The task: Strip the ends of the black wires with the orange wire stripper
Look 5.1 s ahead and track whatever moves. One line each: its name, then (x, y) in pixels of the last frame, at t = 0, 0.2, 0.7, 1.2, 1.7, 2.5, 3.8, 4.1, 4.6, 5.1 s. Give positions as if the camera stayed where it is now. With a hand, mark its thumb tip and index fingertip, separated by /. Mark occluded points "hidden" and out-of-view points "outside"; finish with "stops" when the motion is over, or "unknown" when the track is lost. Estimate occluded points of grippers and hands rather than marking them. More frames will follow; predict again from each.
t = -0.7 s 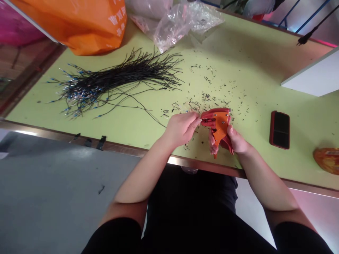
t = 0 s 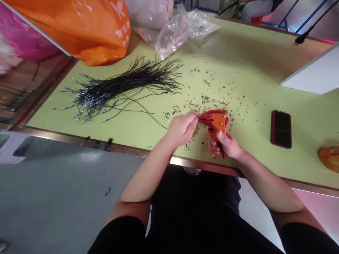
orange and red wire stripper: (218, 126) (218, 125) (250, 116) (223, 122) (221, 120) (220, 119) (220, 121) (220, 121) (228, 116) (221, 125)
black wire with blue tip: (197, 119) (197, 119) (193, 116) (207, 125) (205, 125) (204, 124) (209, 125) (209, 126) (205, 123) (201, 117)
left hand: (197, 119)/(196, 124) (198, 119)/(197, 125) (190, 116)/(192, 122) (204, 126)/(202, 133) (202, 126)/(197, 134) (201, 126)/(197, 133) (205, 129)/(202, 136) (205, 129)/(203, 136) (203, 125)/(199, 133) (198, 118)/(198, 123)
right hand: (218, 131)/(215, 145) (219, 131)/(216, 145) (257, 121)/(230, 131) (232, 126)/(205, 133) (233, 124)/(204, 128) (223, 121)/(204, 120) unknown

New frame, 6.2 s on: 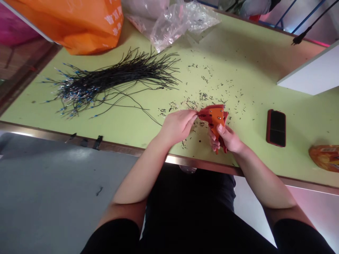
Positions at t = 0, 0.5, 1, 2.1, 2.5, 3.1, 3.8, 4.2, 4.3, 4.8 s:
orange and red wire stripper: (216, 121) (220, 121) (218, 121) (215, 124) (215, 124) (243, 112) (242, 111) (243, 112) stops
black wire with blue tip: (197, 114) (197, 113) (197, 110) (196, 114) (195, 114) (190, 106) (161, 96) hidden hidden hidden
left hand: (196, 115)/(196, 119) (193, 112)/(195, 117) (193, 111)/(195, 115) (196, 115)/(195, 120) (196, 115)/(193, 122) (188, 106)/(188, 108) (161, 96)/(162, 93) (135, 88)/(138, 91) (134, 87)/(137, 91) (92, 48)/(98, 48)
right hand: (218, 125)/(216, 139) (223, 125)/(213, 139) (224, 121)/(204, 128) (219, 124)/(207, 139) (220, 124)/(204, 138) (257, 104)/(225, 113) (248, 107)/(225, 114) (248, 110)/(223, 115) (250, 108)/(225, 114) (251, 108)/(226, 114)

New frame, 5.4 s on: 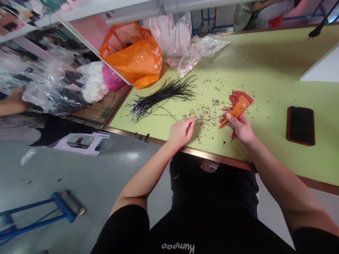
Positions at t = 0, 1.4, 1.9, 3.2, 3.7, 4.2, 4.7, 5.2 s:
orange and red wire stripper: (237, 111) (238, 111) (228, 116) (229, 116) (227, 116) (248, 107) (231, 115) (234, 115)
black wire with blue tip: (192, 122) (191, 114) (193, 116) (193, 121) (192, 119) (192, 122) (199, 137) (199, 137)
left hand: (193, 123)/(195, 121) (209, 102)/(208, 103) (208, 107)/(207, 107) (211, 109)/(210, 110) (207, 106)/(206, 110) (204, 106)/(202, 106) (219, 121)/(222, 118) (220, 122)/(224, 119)
right hand: (226, 114)/(223, 111) (235, 112)/(228, 121) (228, 117)/(220, 129) (226, 116)/(223, 131) (225, 121)/(221, 132) (249, 108)/(234, 116) (232, 115)/(218, 123) (235, 116)/(220, 126)

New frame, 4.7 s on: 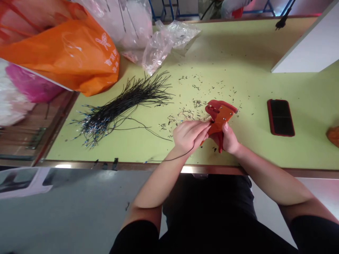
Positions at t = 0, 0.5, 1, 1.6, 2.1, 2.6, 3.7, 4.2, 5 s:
orange and red wire stripper: (220, 121) (223, 120) (224, 120) (224, 120) (223, 120) (227, 117) (216, 125) (216, 127) (220, 121)
black wire with blue tip: (186, 153) (187, 156) (186, 158) (187, 157) (187, 156) (185, 153) (173, 139) (172, 138) (186, 152)
left hand: (207, 128)/(210, 125) (210, 131)/(215, 129) (211, 133)/(216, 129) (210, 133)/(215, 130) (209, 132)/(212, 129) (207, 129)/(208, 128) (196, 119)/(196, 121) (190, 117)/(191, 121) (204, 124)/(208, 123)
right hand: (222, 122)/(206, 130) (227, 122)/(209, 133) (226, 124)/(210, 132) (226, 124)/(212, 135) (226, 124)/(214, 139) (235, 118)/(218, 133) (222, 127)/(213, 144) (223, 136)/(213, 146) (228, 122)/(206, 133)

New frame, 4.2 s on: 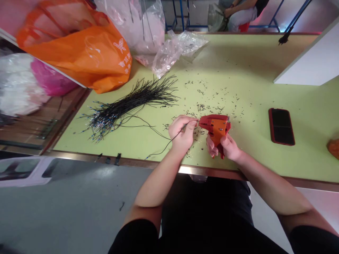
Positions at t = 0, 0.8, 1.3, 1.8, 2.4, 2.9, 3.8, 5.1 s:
orange and red wire stripper: (218, 130) (222, 124) (223, 123) (225, 124) (223, 125) (222, 120) (214, 117) (213, 125)
black wire with blue tip: (175, 137) (188, 152) (188, 155) (188, 157) (188, 157) (175, 130) (169, 127) (171, 140)
left hand: (194, 118)/(195, 123) (207, 126)/(210, 126) (212, 131)/(212, 128) (213, 133)/(213, 130) (213, 133)/(213, 130) (208, 125)/(207, 129) (195, 114)/(193, 117) (190, 120)/(188, 131)
right hand: (224, 138)/(214, 148) (229, 125)/(208, 136) (227, 124)/(211, 126) (227, 128)/(211, 130) (224, 130)/(215, 142) (232, 116)/(212, 133) (208, 128)/(202, 127) (213, 133)/(208, 144)

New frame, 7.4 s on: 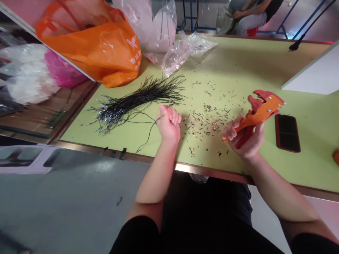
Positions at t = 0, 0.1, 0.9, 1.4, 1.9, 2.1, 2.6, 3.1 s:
orange and red wire stripper: (258, 116) (254, 114) (225, 123) stops
black wire with blue tip: (156, 122) (170, 128) (189, 148) (189, 150) (189, 153) stops
left hand: (161, 105)/(174, 121) (178, 108)/(183, 124) (210, 125)/(204, 133) (213, 127)/(206, 136) (218, 130)/(208, 139) stops
right hand: (259, 121)/(235, 130) (256, 118)/(234, 127) (233, 132)/(209, 135) (234, 135)/(207, 135) (232, 132)/(212, 142) (232, 133)/(214, 142) (235, 131)/(214, 147) (234, 130)/(216, 144)

